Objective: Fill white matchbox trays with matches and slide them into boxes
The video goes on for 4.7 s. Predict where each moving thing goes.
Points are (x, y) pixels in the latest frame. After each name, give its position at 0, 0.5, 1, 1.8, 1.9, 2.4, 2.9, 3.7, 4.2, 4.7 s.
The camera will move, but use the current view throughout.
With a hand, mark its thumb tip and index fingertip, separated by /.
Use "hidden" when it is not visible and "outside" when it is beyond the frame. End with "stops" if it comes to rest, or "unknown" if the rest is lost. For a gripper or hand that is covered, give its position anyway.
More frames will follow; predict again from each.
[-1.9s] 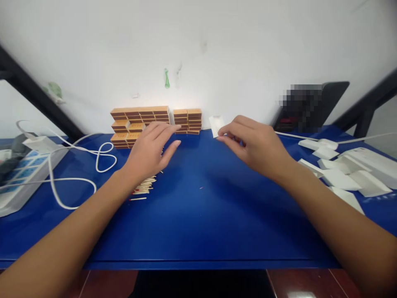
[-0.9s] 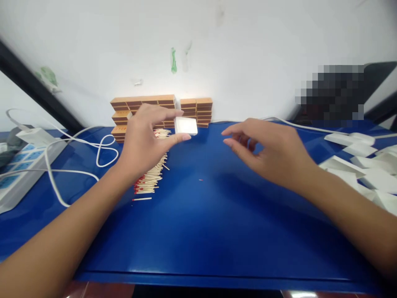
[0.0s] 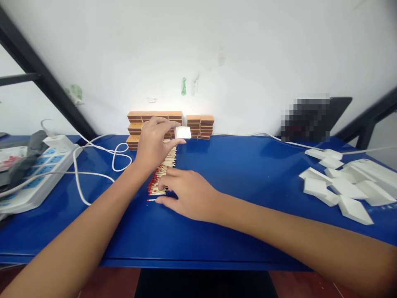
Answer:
white matchbox tray: (183, 132) (182, 131) (184, 133) (185, 136) (185, 136) (187, 140) (196, 150) (187, 140) (187, 139) (188, 146)
small bunch of red-tipped matches: hidden hidden (154, 199) (164, 201) (163, 201) (163, 207) (199, 151) hidden hidden hidden
small bunch of red-tipped matches: hidden hidden hidden hidden hidden hidden (163, 198) (158, 200) (156, 196) (168, 187)
left hand: (185, 138)/(181, 125) (183, 140)/(179, 125) (185, 142)/(181, 127) (187, 144)/(183, 130) (187, 143)/(183, 129) (187, 146)/(185, 135) (196, 161)/(194, 146) (188, 146)/(184, 135) (186, 145)/(184, 135) (187, 153)/(185, 140)
right hand: (159, 198)/(163, 194) (159, 197)/(163, 197) (159, 197)/(165, 196) (172, 200)/(177, 202) (171, 201)/(175, 202) (166, 206)/(174, 206) (207, 150)/(207, 152) (166, 197)/(168, 200) (164, 195)/(166, 197) (175, 183)/(177, 185)

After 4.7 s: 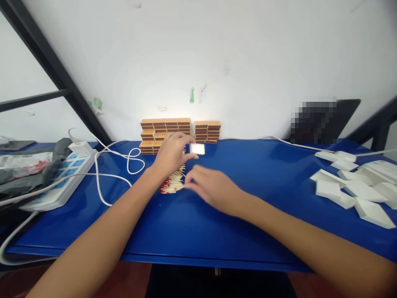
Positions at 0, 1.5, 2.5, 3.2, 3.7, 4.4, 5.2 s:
white matchbox tray: (197, 149) (197, 145) (200, 148) (198, 146) (197, 149) (197, 148) (204, 154)
small bunch of red-tipped matches: hidden hidden hidden (167, 198) (169, 201) (171, 204) (205, 156)
left hand: (196, 156)/(195, 144) (194, 151)/(193, 142) (200, 154)/(198, 145) (201, 153)/(196, 143) (199, 157)/(195, 145) (199, 157)/(195, 145) (206, 164)/(203, 151)
right hand: (186, 184)/(188, 186) (187, 188)/(189, 191) (192, 177)/(191, 178) (176, 196)/(177, 200) (176, 201)/(178, 203) (175, 200)/(178, 202) (209, 153)/(209, 155)

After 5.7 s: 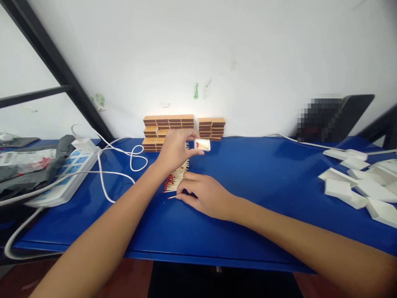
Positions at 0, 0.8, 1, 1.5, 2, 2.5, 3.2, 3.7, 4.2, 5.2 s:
small bunch of red-tipped matches: hidden (169, 197) (171, 197) (203, 171) (203, 175) (206, 160) (205, 150) hidden hidden hidden
small bunch of red-tipped matches: hidden hidden hidden hidden hidden hidden hidden (173, 198) (174, 200) (205, 150)
right hand: (178, 195)/(179, 198) (174, 194)/(178, 195) (178, 193)/(180, 195) (207, 168)/(210, 172) (213, 174)/(213, 177) (213, 159)/(215, 163) (209, 159)/(212, 159) (181, 195)/(184, 199) (181, 196)/(182, 199) (212, 151)/(212, 154)

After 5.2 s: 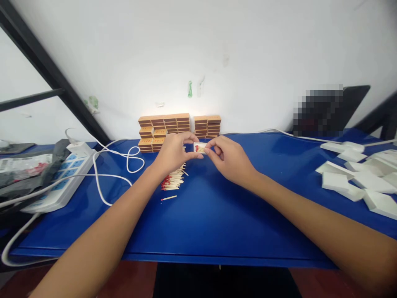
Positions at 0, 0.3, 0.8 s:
right hand: (208, 149)/(208, 152) (189, 174)/(190, 176) (180, 191)/(181, 193)

